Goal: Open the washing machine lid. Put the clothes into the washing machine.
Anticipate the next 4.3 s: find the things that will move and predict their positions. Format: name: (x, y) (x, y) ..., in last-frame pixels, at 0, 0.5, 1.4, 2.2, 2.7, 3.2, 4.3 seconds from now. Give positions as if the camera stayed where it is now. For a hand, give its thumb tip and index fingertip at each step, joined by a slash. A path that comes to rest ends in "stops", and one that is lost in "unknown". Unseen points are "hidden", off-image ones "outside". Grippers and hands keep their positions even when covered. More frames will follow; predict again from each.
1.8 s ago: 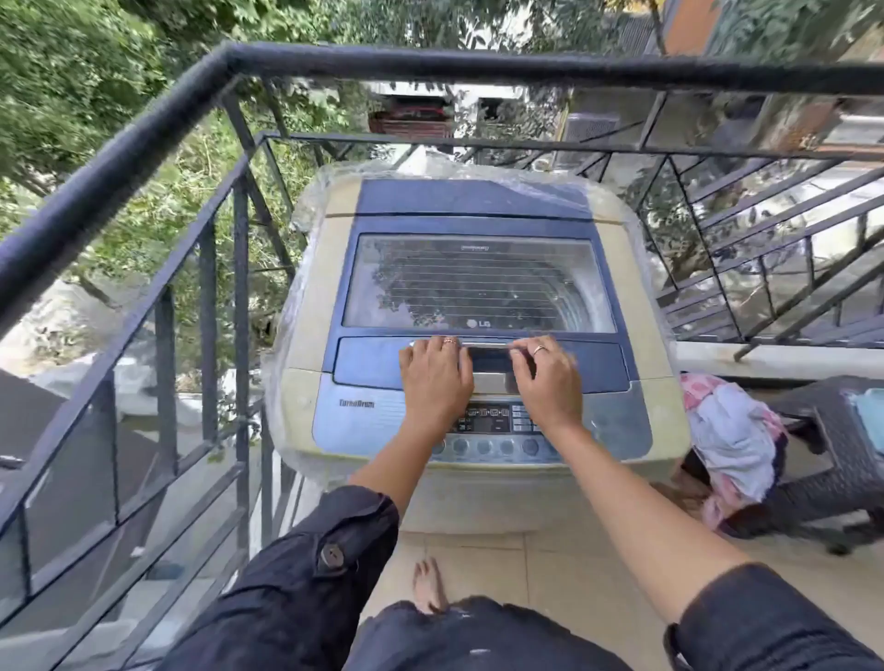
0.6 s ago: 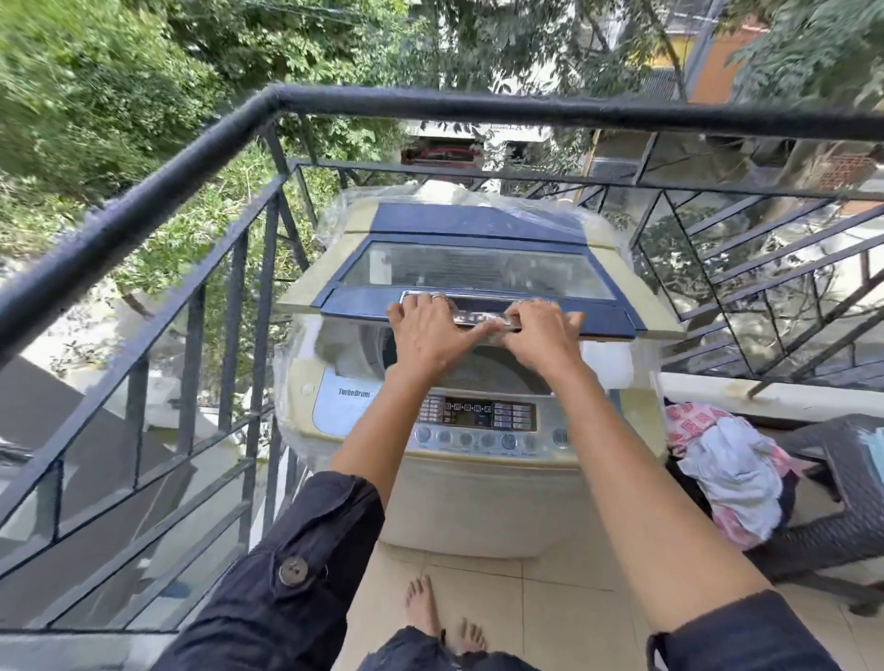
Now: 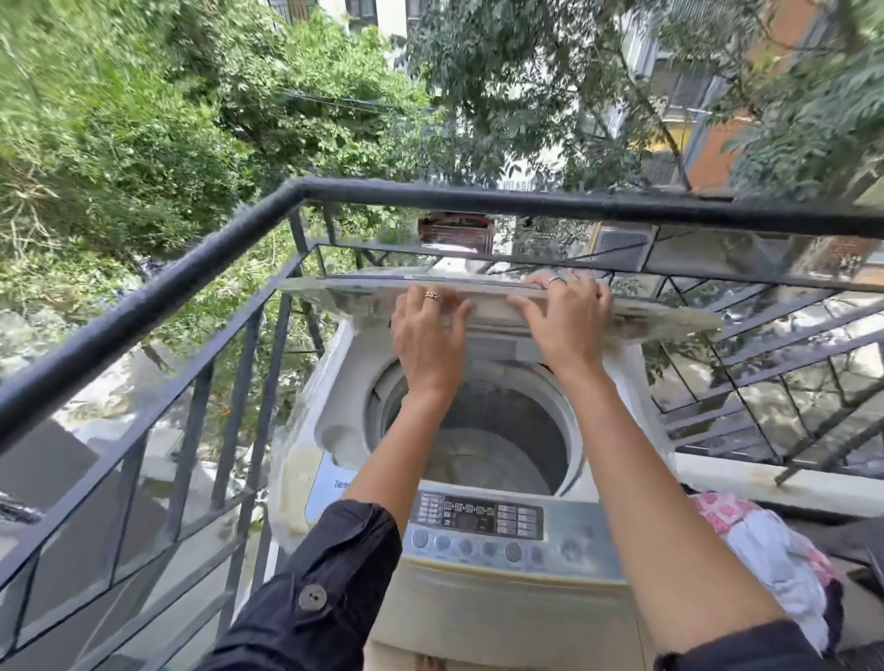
washing machine lid with window: (495, 300) (501, 264) (495, 248) (495, 251) (482, 252) stops
left hand: (467, 298)/(453, 304) (466, 195)/(467, 201) (466, 156)/(467, 153) (470, 207)/(467, 181) (480, 227)/(468, 192) (485, 280)/(487, 264) (802, 436)/(793, 427)
right hand: (509, 291)/(531, 273) (538, 193)/(544, 203) (547, 183)/(541, 143) (558, 197)/(552, 156) (550, 218)/(541, 200) (569, 280)/(559, 267) (859, 453)/(850, 446)

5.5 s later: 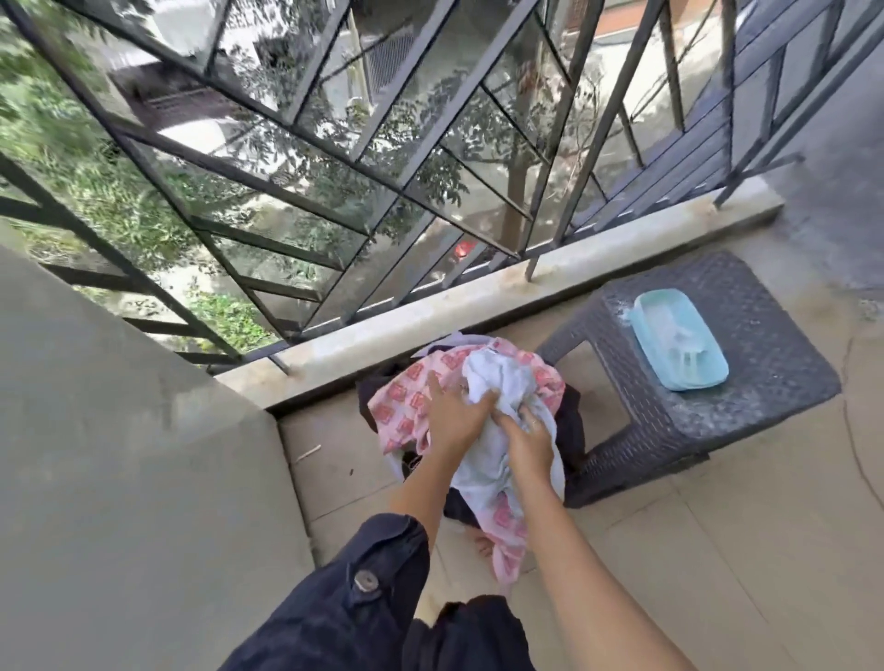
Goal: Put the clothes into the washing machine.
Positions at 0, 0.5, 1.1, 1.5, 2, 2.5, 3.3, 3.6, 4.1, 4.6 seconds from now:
white garment: (497, 415) (521, 366) (299, 281) outside outside outside stops
pink patterned cloth: (412, 398) (412, 398) (412, 398) (412, 398) (412, 398) (412, 398) (412, 398) (412, 398) (479, 413) (484, 402)
left hand: (495, 388)/(462, 375) (476, 289)/(479, 302) outside unknown
right hand: (494, 408)/(506, 402) (576, 300)/(549, 323) (457, 177)/(287, 201) unknown

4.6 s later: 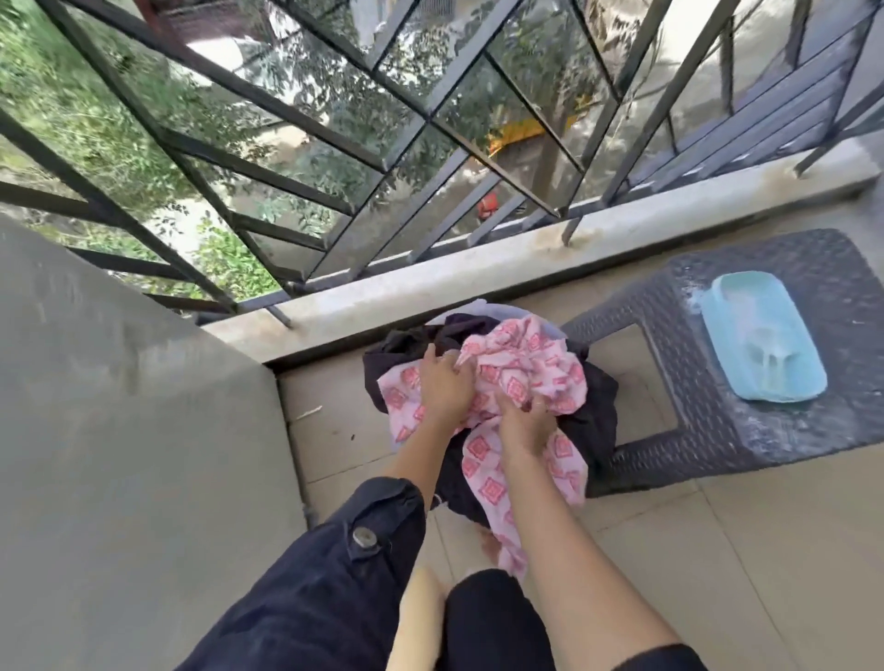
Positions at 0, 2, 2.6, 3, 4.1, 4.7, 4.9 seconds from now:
plain dark brown garment: (591, 415) (591, 415) (591, 415) (591, 415) (591, 415) (493, 386) (487, 393)

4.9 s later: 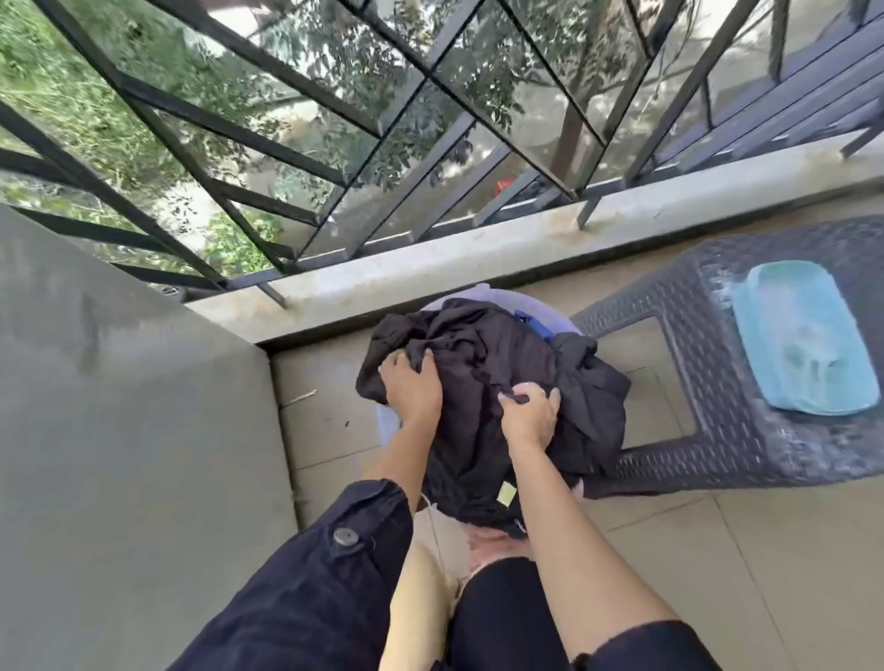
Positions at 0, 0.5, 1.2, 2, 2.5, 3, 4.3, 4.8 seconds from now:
plain dark brown garment: (483, 387) (491, 379) hidden hidden hidden hidden outside outside
left hand: (424, 348)/(407, 354) (385, 304)/(390, 319) unknown
right hand: (505, 392)/(513, 388) (569, 323)/(561, 330) unknown

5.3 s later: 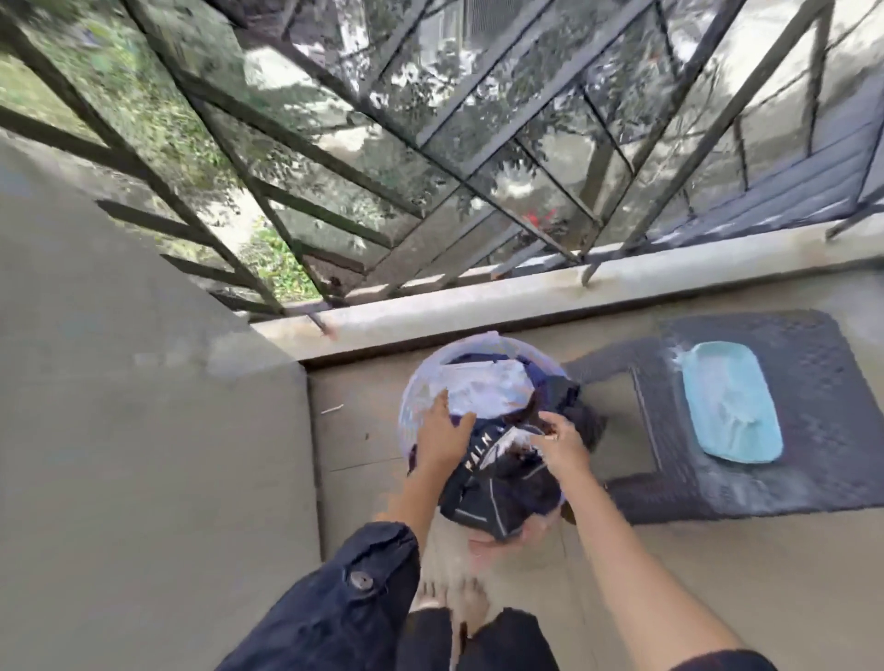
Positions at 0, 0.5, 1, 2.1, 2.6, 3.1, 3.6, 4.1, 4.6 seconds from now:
black garment with white lettering: (500, 470) (497, 459) (505, 411) outside outside outside outside stops
left hand: (471, 410)/(450, 393) (484, 440)/(471, 453) (479, 367)/(481, 373) unknown
right hand: (523, 441)/(536, 421) (493, 468)/(516, 435) (514, 404)/(534, 386) unknown

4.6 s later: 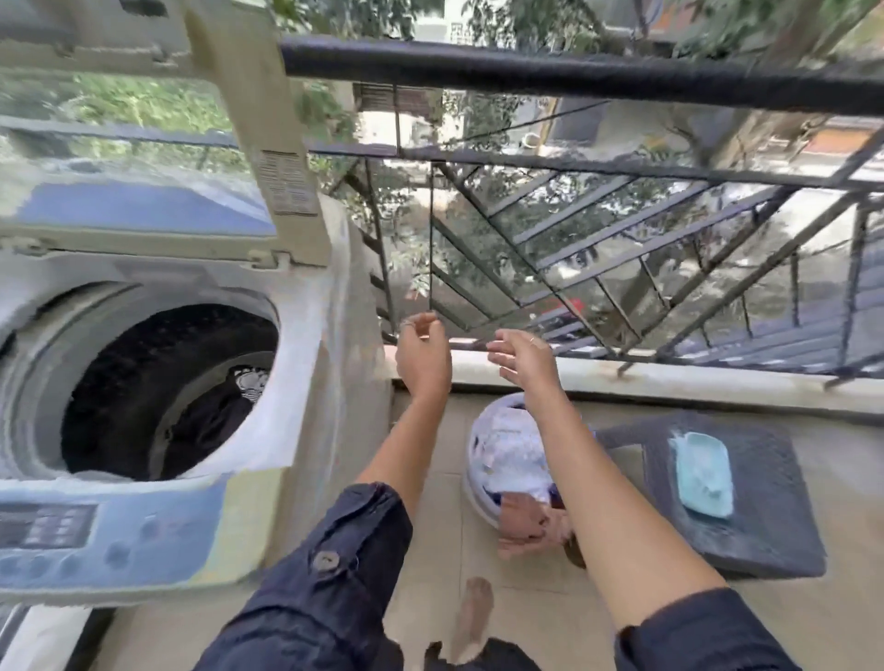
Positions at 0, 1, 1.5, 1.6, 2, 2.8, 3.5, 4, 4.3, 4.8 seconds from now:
white towel: (511, 454) (520, 449) (522, 443) (528, 436) (547, 410) (431, 319) (197, 323) (202, 394) (210, 419) (210, 419)
left hand: (433, 326)/(434, 320) (509, 437)/(493, 422) (508, 404)/(508, 413) (507, 396)/(506, 404) (515, 358)/(519, 369) (369, 251)/(385, 270) (37, 265)/(69, 282) (42, 303)/(61, 288) (96, 302)/(112, 286) (245, 303)/(251, 291)
right hand: (501, 335)/(495, 337) (512, 443)/(554, 440) (541, 425)/(544, 437) (549, 414)/(551, 427) (581, 371)/(566, 384) (460, 248)/(436, 273) (178, 273)/(190, 291) (161, 322)/(159, 315) (170, 314)/(159, 312) (316, 301)/(299, 299)

